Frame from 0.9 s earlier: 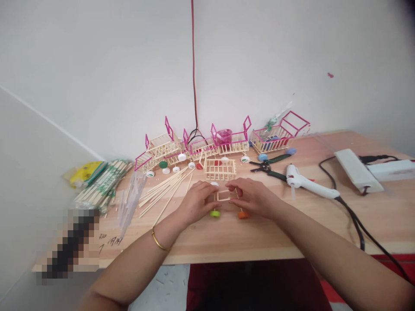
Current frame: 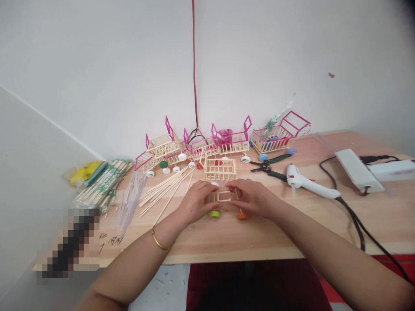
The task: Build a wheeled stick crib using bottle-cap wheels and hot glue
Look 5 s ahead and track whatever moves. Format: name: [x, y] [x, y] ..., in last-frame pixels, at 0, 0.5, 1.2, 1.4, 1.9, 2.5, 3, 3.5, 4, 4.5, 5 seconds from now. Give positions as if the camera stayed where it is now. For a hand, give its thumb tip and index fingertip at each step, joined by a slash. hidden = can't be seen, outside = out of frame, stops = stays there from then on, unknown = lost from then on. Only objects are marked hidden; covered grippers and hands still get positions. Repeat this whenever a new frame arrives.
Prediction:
stick chassis with bottle-cap wheels: [226, 198] [225, 196] [236, 185] [234, 186] [227, 191] [226, 196] stops
left hand: [222, 205]/[220, 191] [201, 179]/[203, 179] [208, 183]/[208, 176] [213, 188]/[212, 177] [210, 184]/[210, 179] [215, 189]/[215, 188] [222, 204]/[223, 190] [221, 201]/[222, 190] [206, 183]/[209, 177] stops
right hand: [230, 201]/[225, 189] [232, 196]/[228, 185] [238, 180]/[235, 179] [238, 181]/[235, 180] [234, 194]/[232, 185] [238, 182]/[234, 182] [232, 195]/[231, 188] [231, 198]/[229, 188] [237, 181]/[236, 174] [235, 183]/[232, 171] [242, 176]/[241, 171]

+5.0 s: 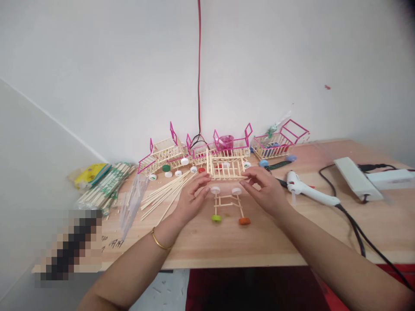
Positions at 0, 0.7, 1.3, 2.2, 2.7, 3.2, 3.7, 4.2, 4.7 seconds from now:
plain wooden stick crib body: [226, 168] [221, 180] [221, 190] [223, 183] [225, 183] [225, 185] [226, 189] [225, 189] [228, 194]
left hand: [209, 189]/[212, 182] [195, 177]/[205, 173] [212, 199]/[216, 180] [220, 217]/[208, 169] [208, 189]/[206, 179] [211, 190]/[203, 170] [213, 202]/[210, 172] [216, 206]/[208, 171] [220, 219]/[213, 175]
right hand: [243, 181]/[243, 176] [244, 186]/[243, 184] [244, 186]/[241, 178] [238, 203]/[234, 174] [241, 191]/[233, 178] [245, 184]/[236, 181] [247, 182]/[236, 180] [241, 212]/[234, 172] [243, 209]/[233, 178]

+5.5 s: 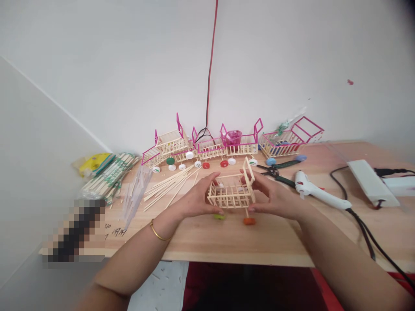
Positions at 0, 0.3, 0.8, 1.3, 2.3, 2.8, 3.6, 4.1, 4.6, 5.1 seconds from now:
left hand: [225, 217]/[220, 173] [225, 216]/[220, 172] [224, 222]/[224, 175] [225, 219]/[222, 172] [225, 218]/[222, 173] [217, 197]/[213, 167] [214, 204]/[212, 166] [220, 220]/[214, 168] [221, 221]/[215, 168] [222, 214]/[215, 170]
right hand: [247, 209]/[239, 172] [249, 207]/[242, 169] [250, 212]/[242, 170] [252, 211]/[243, 173] [249, 210]/[240, 174] [251, 210]/[243, 170] [251, 210]/[249, 166] [251, 210]/[248, 169] stops

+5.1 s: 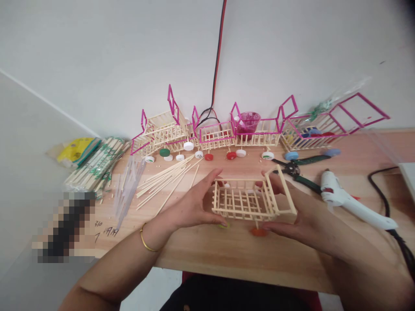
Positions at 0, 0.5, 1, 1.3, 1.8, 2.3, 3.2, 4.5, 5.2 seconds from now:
left hand: [227, 229]/[220, 169] [227, 231]/[222, 171] [227, 230]/[223, 171] [227, 229]/[224, 171] [227, 229]/[224, 171] [227, 231]/[225, 173] [227, 229]/[225, 172] [222, 238]/[219, 165] [227, 230]/[224, 170]
right hand: [264, 221]/[264, 175] [263, 222]/[262, 175] [263, 223]/[261, 176] [264, 223]/[261, 178] [264, 223]/[260, 177] [264, 226]/[260, 177] [263, 226]/[258, 177] [338, 195]/[324, 150] unknown

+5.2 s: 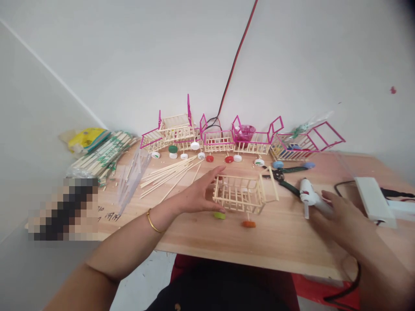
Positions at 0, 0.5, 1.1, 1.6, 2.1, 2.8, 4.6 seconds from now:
plain wooden stick crib body: [239, 194] [240, 193] [241, 193] [229, 168] [229, 169] [230, 170] [239, 190]
white hot glue gun: hidden [320, 200] [321, 208] [288, 212] [285, 210] [284, 211] [296, 198]
left hand: [226, 214]/[225, 166] [226, 212]/[228, 169] [226, 213]/[227, 168] [219, 187]/[211, 153] [219, 188]/[212, 154] [219, 189]/[213, 155] [221, 208]/[223, 165]

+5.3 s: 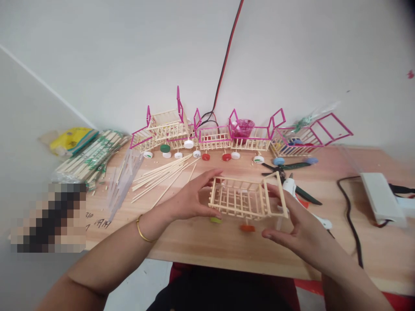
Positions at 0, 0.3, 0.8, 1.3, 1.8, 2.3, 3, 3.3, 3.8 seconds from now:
left hand: [222, 221]/[223, 171] [222, 222]/[224, 172] [221, 220]/[225, 173] [221, 221]/[222, 169] [220, 225]/[220, 167] [218, 223]/[220, 167] [219, 224]/[220, 166] [213, 226]/[214, 164] [212, 226]/[215, 167]
right hand: [262, 227]/[269, 186] [256, 217]/[256, 185] [254, 215]/[254, 183] [252, 218]/[253, 183] [250, 220]/[253, 184] [249, 219]/[253, 185] [250, 219]/[258, 181] [248, 226]/[261, 180] [248, 228]/[262, 180]

